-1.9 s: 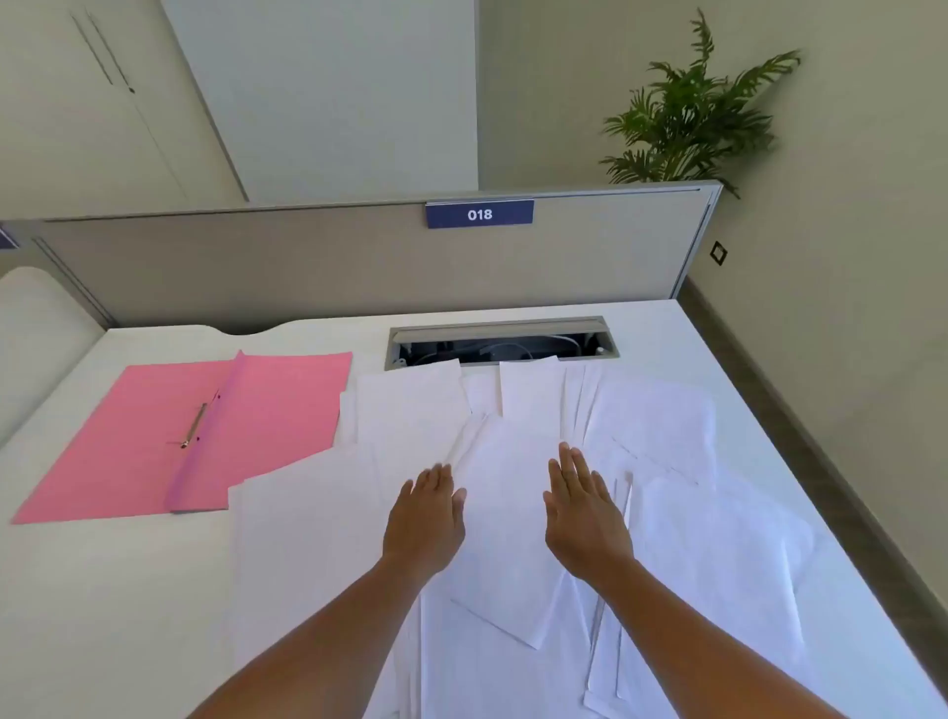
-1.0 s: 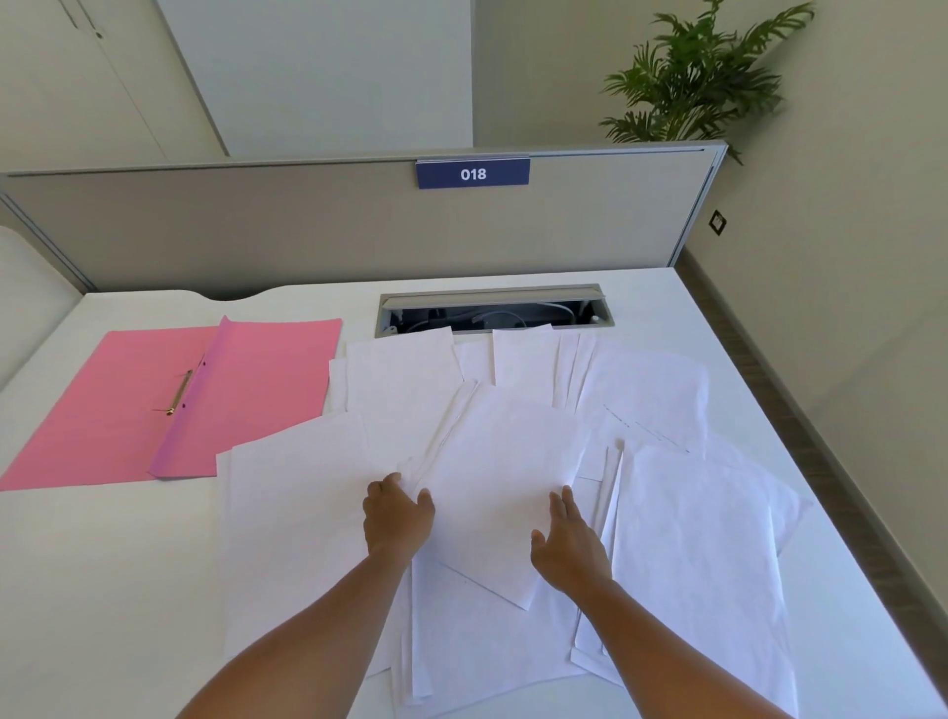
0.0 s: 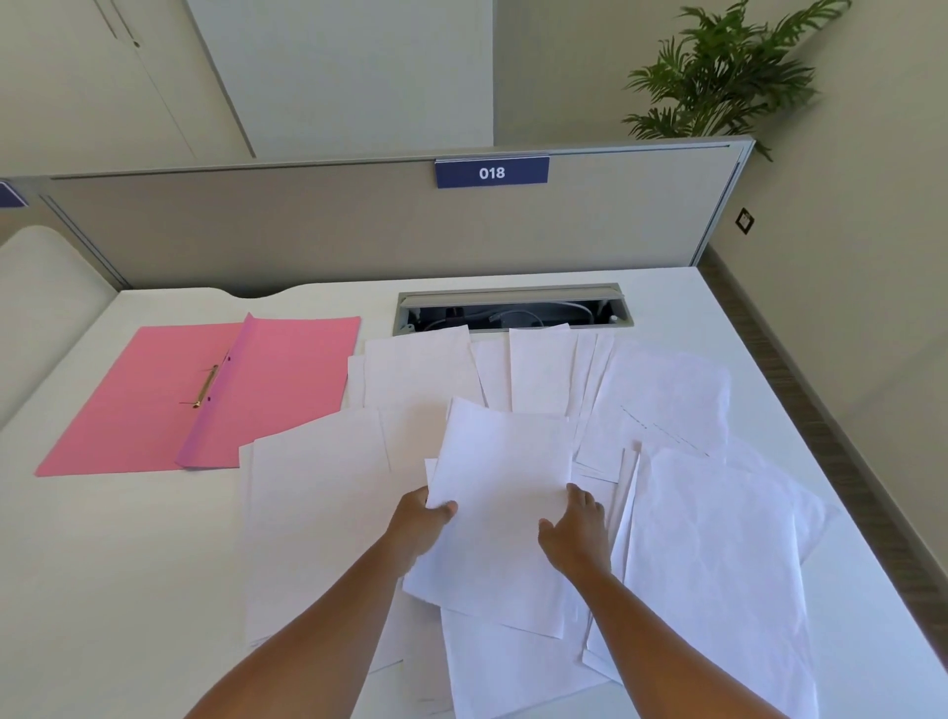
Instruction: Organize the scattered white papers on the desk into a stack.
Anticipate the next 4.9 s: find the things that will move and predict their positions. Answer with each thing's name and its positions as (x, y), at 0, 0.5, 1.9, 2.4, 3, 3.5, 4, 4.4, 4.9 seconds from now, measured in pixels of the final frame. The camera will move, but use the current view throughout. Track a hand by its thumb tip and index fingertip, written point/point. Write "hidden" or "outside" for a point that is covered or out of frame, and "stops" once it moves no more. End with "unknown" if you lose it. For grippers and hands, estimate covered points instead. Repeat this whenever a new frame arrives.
stack of white papers: (498, 511) (512, 375) (503, 447) (504, 526) (506, 531) (509, 529) (475, 531) (510, 541) (511, 496)
bundle of white sheets: (714, 571) (714, 571) (714, 571) (714, 571) (714, 573) (692, 548) (538, 540) (518, 541) hidden
left hand: (452, 500)/(453, 499) (447, 395)/(445, 375) (476, 445)/(470, 447) (477, 501)/(465, 499) (479, 515)/(466, 514) (479, 511)/(471, 512) (456, 460)/(470, 491) (481, 474)/(481, 487) (460, 473)/(461, 458)
right hand: (547, 518)/(570, 485) (553, 427)/(564, 439) (583, 464)/(588, 428) (608, 541)/(632, 521) (620, 545)/(642, 529) (623, 511)/(619, 496) (505, 483)/(494, 474) (492, 485)/(487, 478) (578, 476)/(603, 463)

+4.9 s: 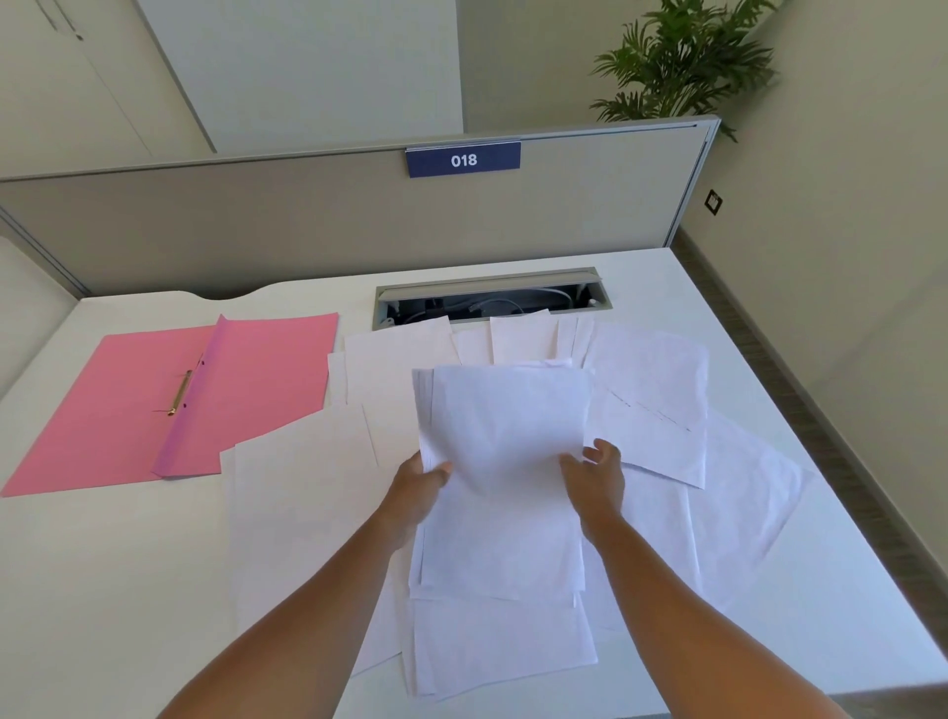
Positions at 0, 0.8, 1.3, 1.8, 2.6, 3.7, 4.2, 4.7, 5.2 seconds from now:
stack of white papers: (501, 482) (490, 401) (492, 392) (490, 396) (485, 392) (476, 470) stops
left hand: (448, 463)/(449, 448) (453, 392)/(435, 379) (458, 399)/(438, 387) (389, 383)/(432, 383) (403, 388)/(414, 387) (434, 459)/(427, 444) (436, 463)/(429, 449) stops
right hand: (566, 458)/(589, 443) (546, 410)/(562, 392) (550, 431)/(555, 409) (546, 441)/(553, 411) (544, 442)/(541, 420) (543, 429)/(584, 424) (564, 437)/(580, 437) (557, 437)/(574, 439) (576, 436)/(582, 426)

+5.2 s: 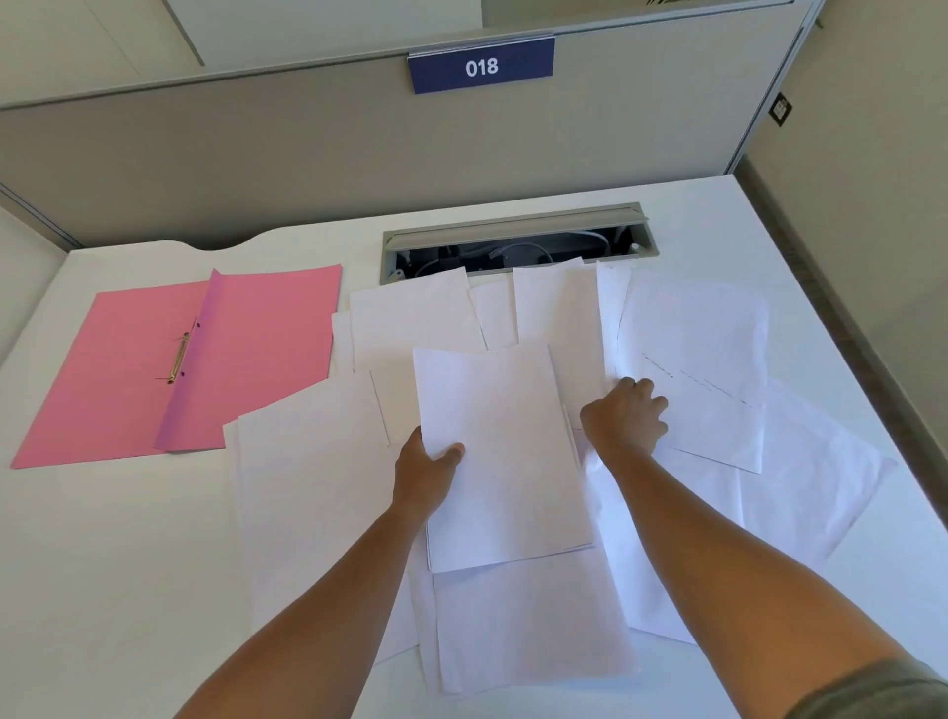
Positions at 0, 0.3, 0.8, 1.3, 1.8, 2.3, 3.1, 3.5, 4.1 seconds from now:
stack of white papers: (496, 455) (497, 457) (504, 464) (505, 453) (519, 454) (504, 393) (516, 222) (529, 211) (518, 308)
white sheets with handwriting: (689, 371) (685, 370) (619, 359) (515, 395) (510, 401) (495, 336) (524, 156) (545, 145) (518, 278)
left hand: (456, 446)/(448, 429) (457, 444)/(449, 428) (458, 449)/(453, 439) (442, 415)/(453, 437) (468, 459)/(456, 444) (452, 429)/(444, 409) (429, 289)/(412, 268) (436, 255)/(416, 234) (456, 311)/(434, 289)
right hand: (612, 414)/(618, 402) (619, 404)/(625, 393) (593, 395)/(597, 403) (461, 484)/(478, 460) (601, 437)/(619, 419) (571, 391)/(593, 386) (574, 297)/(605, 246) (588, 286)/(624, 240) (575, 322)/(596, 287)

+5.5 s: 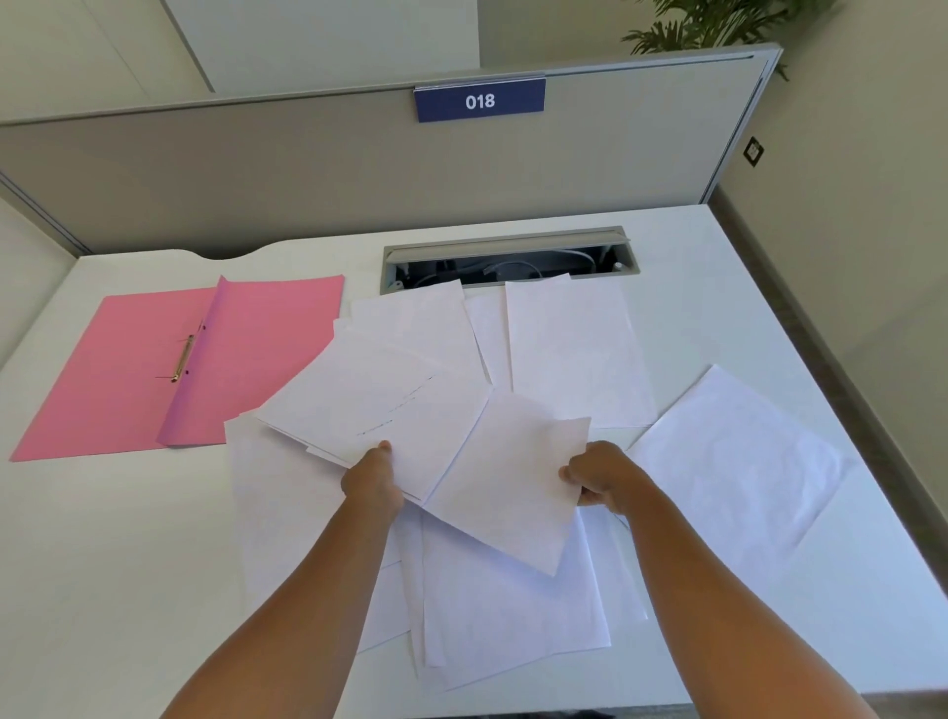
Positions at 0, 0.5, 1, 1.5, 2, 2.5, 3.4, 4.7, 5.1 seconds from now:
stack of white papers: (452, 445) (445, 443) (428, 429) (468, 375) (494, 298) (486, 353) (486, 367) stops
white sheets with handwriting: (378, 408) (377, 406) (364, 386) (456, 316) (500, 259) (486, 353) (486, 367) stops
left hand: (389, 471)/(365, 430) (392, 465)/(364, 431) (400, 442)/(386, 459) (432, 391)/(432, 373) (431, 365)/(426, 355) (438, 330)/(413, 309) (364, 337)/(421, 338) (360, 358)/(405, 352) (438, 378)/(412, 360)
right hand: (569, 479)/(560, 468) (555, 478)/(546, 473) (513, 450)/(519, 452) (526, 361)/(567, 352) (538, 357)/(542, 331) (539, 333)/(557, 301) (541, 368)/(561, 340) (548, 392)/(543, 359) (542, 385)/(544, 358)

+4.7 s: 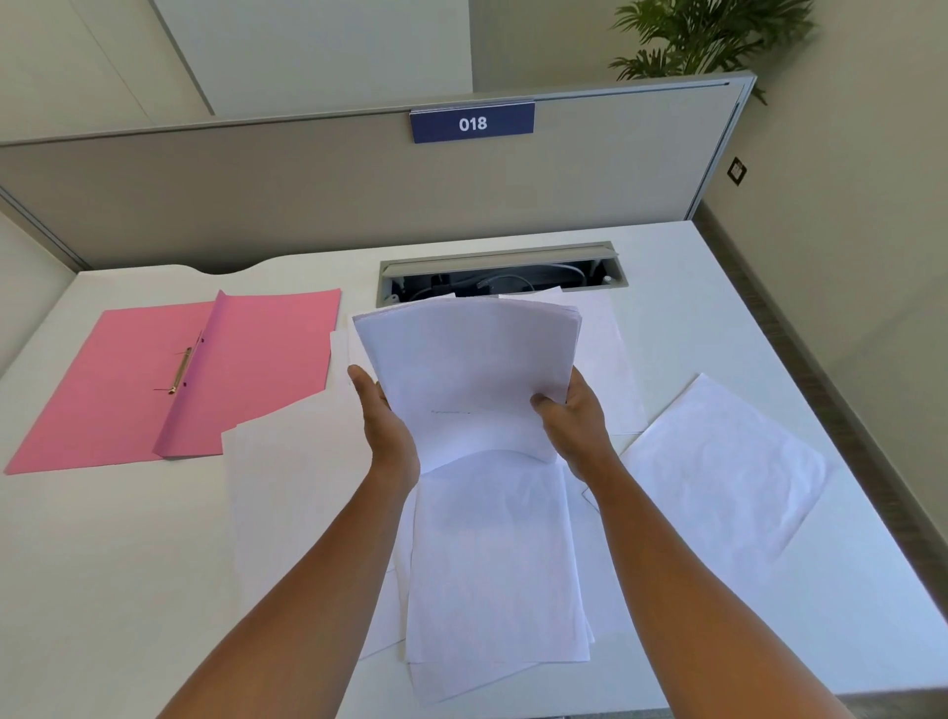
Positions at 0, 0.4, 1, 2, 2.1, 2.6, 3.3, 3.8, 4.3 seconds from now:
stack of white papers: (474, 378) (474, 372) (491, 386) (544, 476) (545, 475) (547, 474) (543, 476) (551, 468) (555, 465)
white sheets with handwriting: (474, 378) (474, 372) (491, 386) (544, 476) (545, 475) (547, 474) (543, 476) (551, 468) (555, 465)
bundle of white sheets: (495, 560) (495, 560) (495, 560) (493, 599) (497, 597) (487, 591) (488, 588) (461, 562) (456, 539)
left hand: (358, 366)/(401, 361) (434, 386)/(408, 369) (437, 392)/(430, 391) (459, 479)/(442, 470) (460, 492)/(454, 484) (446, 501)/(434, 503) (457, 493)/(430, 493) (433, 483)/(414, 476) (420, 491)/(414, 476)
right hand: (539, 399)/(535, 367) (534, 392)/(536, 366) (562, 398)/(562, 399) (611, 476)/(597, 457) (612, 476)/(599, 458) (614, 476)/(602, 458) (610, 478)/(598, 458) (617, 472)/(603, 455) (620, 470)/(608, 452)

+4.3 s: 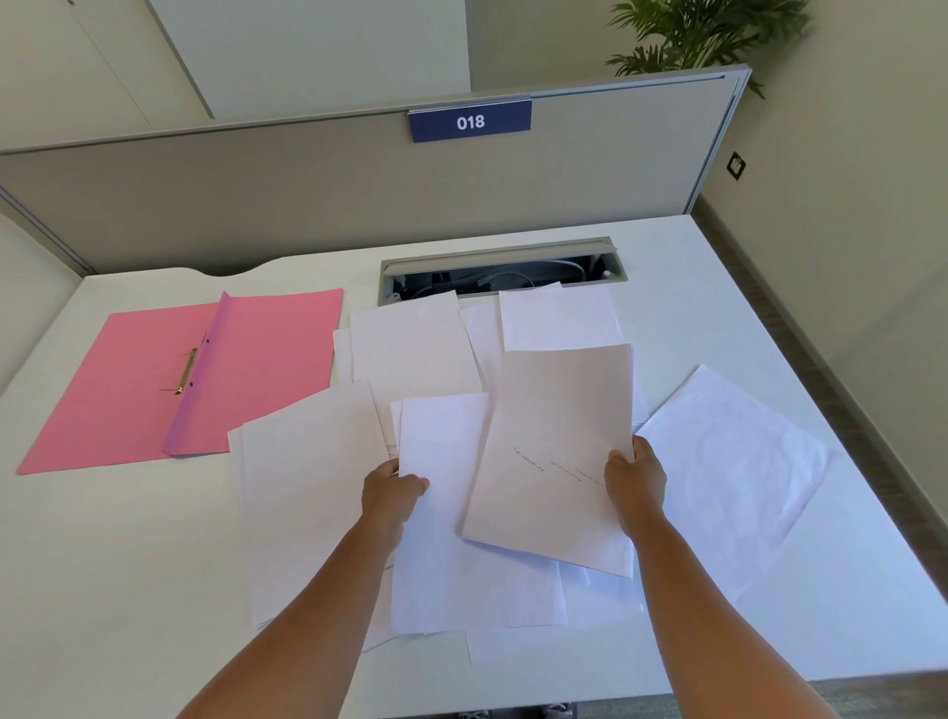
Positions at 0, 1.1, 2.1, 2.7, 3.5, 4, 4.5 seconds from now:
stack of white papers: (557, 457) (540, 479) (497, 390) (505, 374) (541, 496) (533, 514) (514, 436)
bundle of white sheets: (459, 526) (473, 478) hidden hidden hidden hidden hidden
single white sheet: (578, 611) (578, 611) (578, 611) (578, 611) (578, 611) (549, 663) hidden
left hand: (424, 484)/(418, 470) (408, 451)/(406, 454) (448, 384)/(439, 371) (458, 386)/(447, 377) (453, 481)/(446, 482) (472, 482)/(466, 487) (448, 407)/(453, 392)
right hand: (621, 460)/(608, 443) (591, 478)/(574, 462) (561, 402)/(562, 383) (568, 404)/(567, 386) (606, 478)/(584, 457) (596, 496)/(574, 477) (570, 437)/(576, 416)

